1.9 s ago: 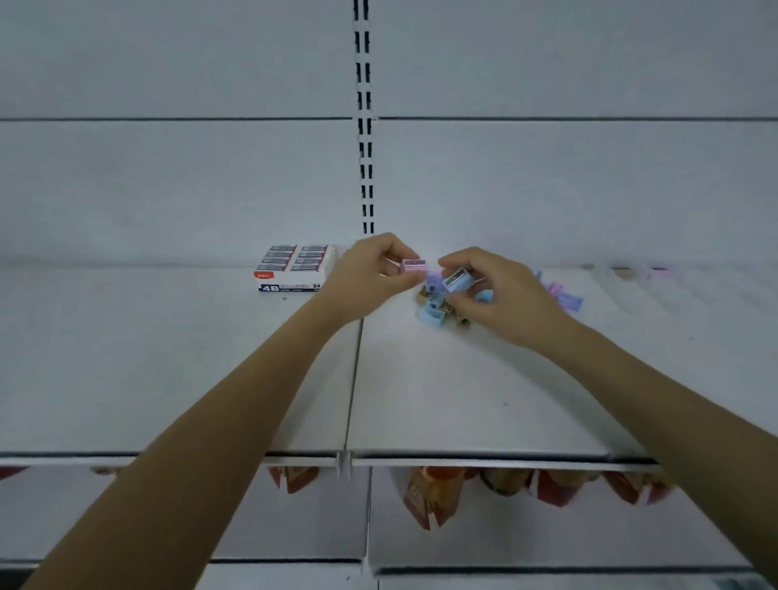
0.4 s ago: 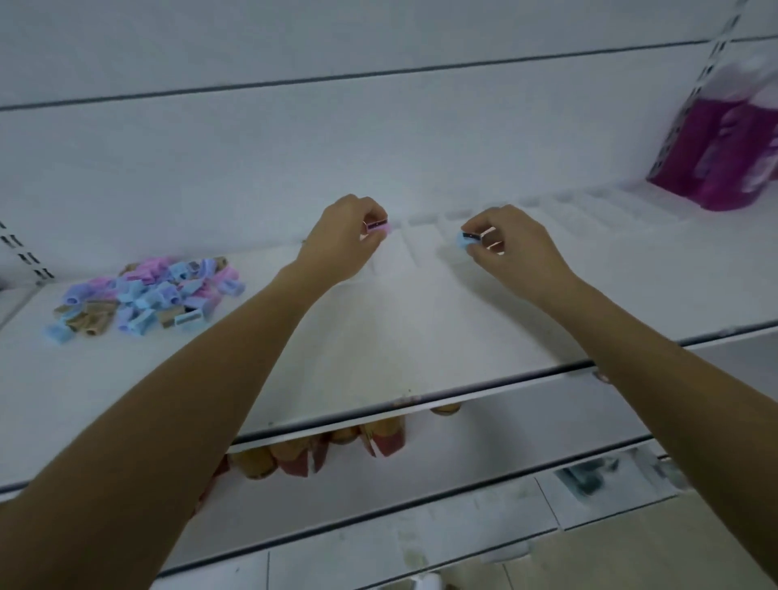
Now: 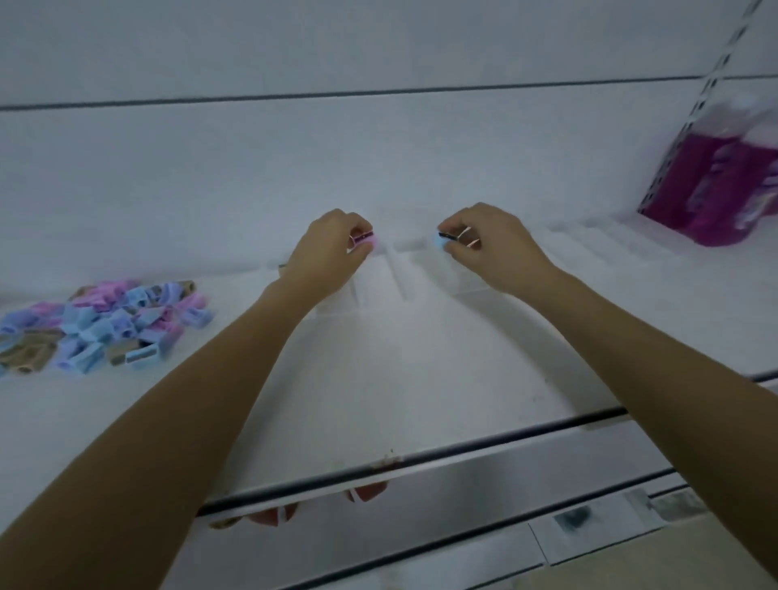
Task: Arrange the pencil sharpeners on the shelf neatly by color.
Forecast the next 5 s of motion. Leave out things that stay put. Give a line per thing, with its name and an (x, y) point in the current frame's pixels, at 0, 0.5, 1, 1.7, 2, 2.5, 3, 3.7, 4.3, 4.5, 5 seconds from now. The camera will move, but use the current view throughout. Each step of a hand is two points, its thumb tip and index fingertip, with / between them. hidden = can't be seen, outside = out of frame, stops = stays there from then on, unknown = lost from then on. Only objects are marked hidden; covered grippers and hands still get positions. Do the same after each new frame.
pink pencil sharpener: (365, 241) (375, 262) (378, 257) stops
light blue pencil sharpener: (446, 241) (408, 257) (408, 254) (417, 248) stops
purple pencil sharpener: hidden hidden hidden hidden hidden outside outside outside outside (19, 322) (256, 338)
brown pencil sharpener: hidden hidden hidden hidden hidden hidden hidden (12, 312) (45, 360) (78, 379) (320, 411)
left hand: (369, 238)/(366, 227) (375, 252)/(369, 253) (383, 261)/(382, 247) (134, 325)/(138, 310) outside outside outside outside outside outside/(30, 315) (243, 343)/(265, 332)
right hand: (446, 239)/(439, 230) (422, 247)/(413, 250) (421, 241)/(404, 242) (256, 297)/(223, 286) (112, 332)/(83, 321) (35, 326)/(23, 312) (17, 326)/(26, 311) (11, 331)/outside (40, 372)/(35, 327) (75, 392)/(58, 353) (296, 418)/(292, 402)

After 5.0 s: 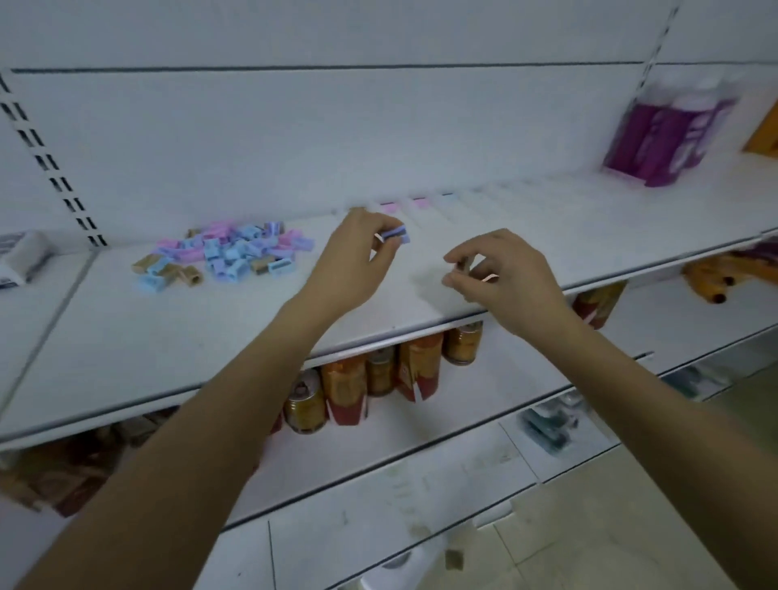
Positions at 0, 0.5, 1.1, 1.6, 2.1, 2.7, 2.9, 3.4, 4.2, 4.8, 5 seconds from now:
purple pencil sharpener: (394, 234) (479, 190) (473, 181) (471, 195) (472, 195) stops
brown pencil sharpener: (463, 264) (547, 224) (534, 163) (515, 168) (516, 170) (433, 177) (401, 190) (365, 217) stops
left hand: (396, 231)/(402, 228) (489, 187)/(480, 192) (483, 178)/(474, 179) (480, 181)/(470, 184) (479, 175)/(476, 175) (366, 189)/(364, 187) (340, 201)/(346, 192) (341, 215)/(349, 208) (283, 210)/(290, 205) (158, 296)/(144, 275) (167, 283)/(144, 257)
right hand: (444, 274)/(443, 261) (531, 230)/(533, 222) (534, 164)/(522, 158) (513, 168)/(502, 164) (516, 170)/(505, 165) (433, 176)/(421, 176) (401, 186)/(391, 185) (372, 206)/(366, 212) (329, 204)/(315, 199) (217, 256)/(198, 245) (176, 276)/(183, 260)

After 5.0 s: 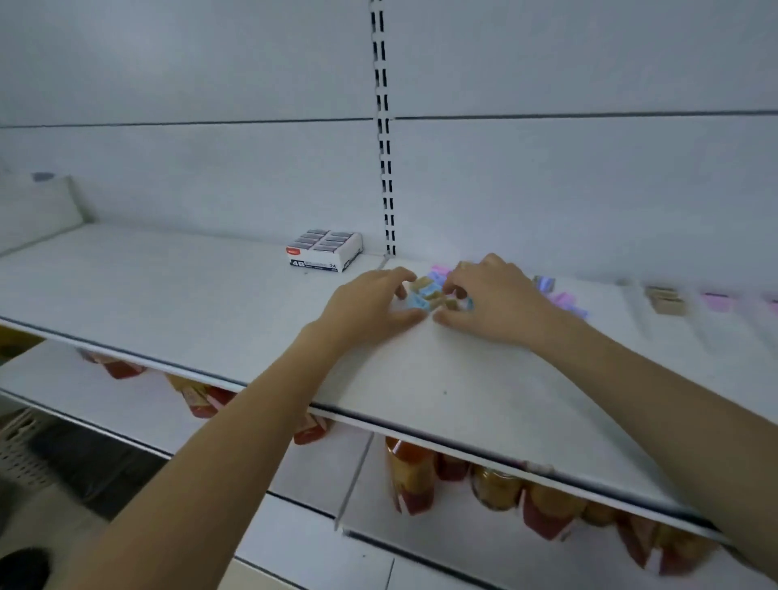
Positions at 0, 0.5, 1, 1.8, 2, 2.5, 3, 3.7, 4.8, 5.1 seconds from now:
light blue pencil sharpener: (418, 302) (405, 275) (405, 272) (517, 324) (620, 361) outside outside (742, 300) (726, 316) (727, 313)
brown pencil sharpener: (447, 300) (458, 273) (447, 279) (585, 366) (704, 423) outside outside outside outside outside
left hand: (424, 307)/(416, 276) (406, 283)/(401, 268) (409, 286)/(402, 261) (528, 343)/(515, 315) (631, 381)/(633, 358) outside outside (752, 303)/(741, 299) (754, 310)/(735, 295) (759, 303)/(736, 294)
right hand: (435, 305)/(444, 289) (454, 282)/(448, 255) (445, 282)/(436, 269) (543, 368)/(588, 360) (637, 412)/(724, 426) outside outside outside outside outside

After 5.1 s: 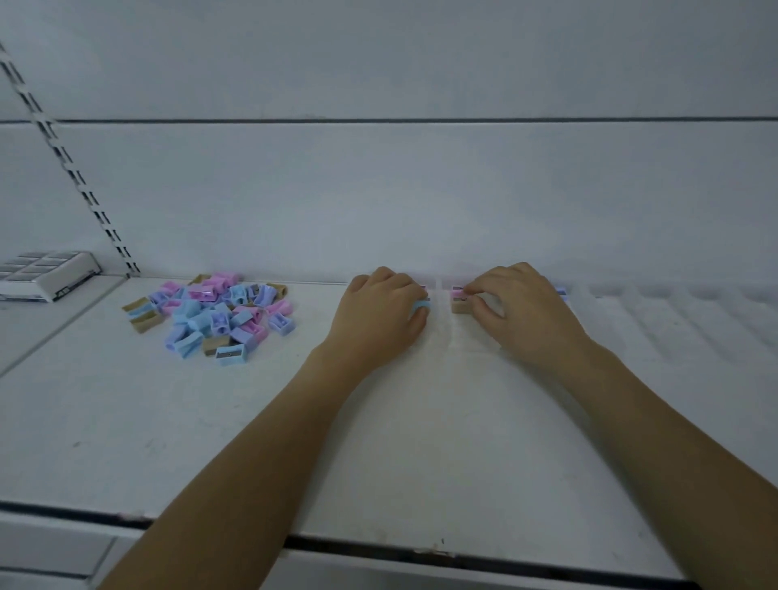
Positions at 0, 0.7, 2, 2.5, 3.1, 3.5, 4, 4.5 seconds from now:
brown pencil sharpener: (136, 307) hidden hidden (83, 302) (83, 278) (78, 280) (48, 301) (171, 417)
brown pencil sharpener: (147, 321) hidden hidden hidden (132, 318) (103, 320) (90, 366) (274, 504)
left hand: (425, 297)/(425, 287) (191, 330)/(194, 321) (87, 326)/(134, 296) (116, 306)/(130, 294) (102, 279)/(121, 268) (109, 290)/(100, 269) (80, 308)/(87, 292) (202, 418)/(222, 390)
right hand: (472, 295)/(465, 295) (332, 363)/(310, 345) (106, 329)/(130, 322) (133, 319)/(139, 316) (130, 327)/(127, 310) (90, 326)/(114, 304) (76, 364)/(101, 354) (232, 484)/(293, 497)

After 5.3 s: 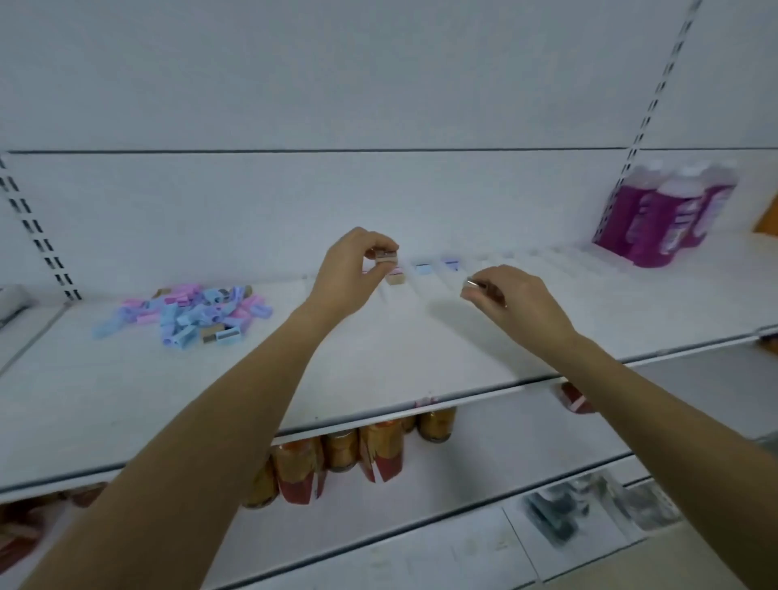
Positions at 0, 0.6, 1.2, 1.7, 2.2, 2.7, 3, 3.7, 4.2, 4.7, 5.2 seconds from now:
brown pencil sharpener: (385, 257) (430, 262) (436, 272) stops
brown pencil sharpener: (473, 286) (464, 246) (454, 272) stops
light blue pencil sharpener: (107, 327) (107, 327) (107, 327) (107, 327) (107, 327) (107, 327) (107, 327) (111, 326) (114, 326) (87, 297) (82, 294)
left hand: (390, 260)/(391, 248) (435, 260)/(434, 260) (441, 267)/(430, 270) (439, 272)/(428, 270) (420, 255)/(413, 253) (352, 256)/(351, 252) (244, 275)/(257, 262) (93, 359)/(121, 339) (109, 327)/(111, 303) (63, 286)/(91, 286) (70, 288)/(59, 285)
right hand: (466, 291)/(471, 294) (461, 250)/(458, 243) (461, 267)/(460, 277) (457, 268)/(460, 280) (471, 257)/(457, 255) (485, 238)/(465, 227) (381, 282)/(357, 269) (193, 348)/(179, 324) (147, 319)/(142, 303) (120, 312)/(129, 306) (121, 311)/(102, 276)

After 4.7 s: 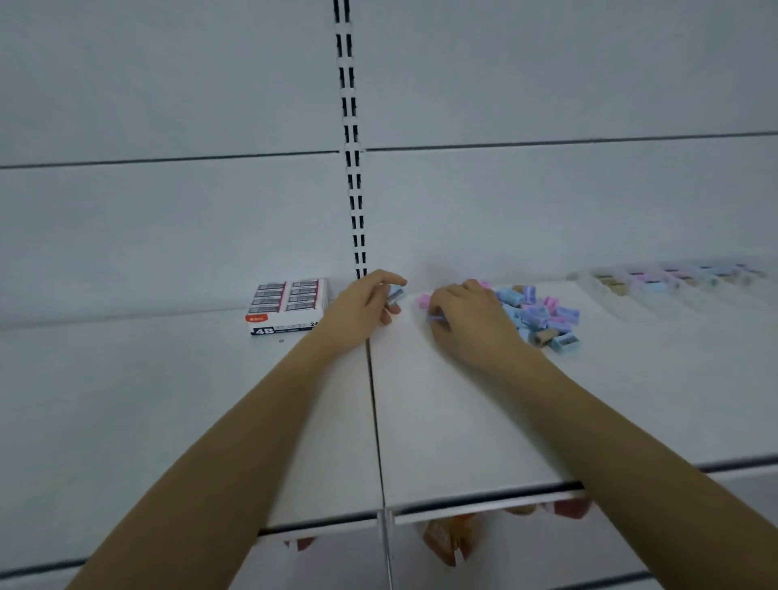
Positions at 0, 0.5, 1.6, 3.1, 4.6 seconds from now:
light blue pencil sharpener: (395, 294) (399, 292) (605, 296) (627, 303) (641, 299)
purple pencil sharpener: (436, 317) (444, 306) (692, 360) (651, 300) (650, 297)
left hand: (382, 283)/(404, 283) (392, 285)/(391, 283) (627, 305)/(624, 283) (628, 300)/(623, 297) (675, 292)/(621, 294)
right hand: (438, 312)/(433, 305) (450, 312)/(428, 276) (697, 364)/(670, 346) (662, 287)/(655, 287) (668, 292)/(657, 296)

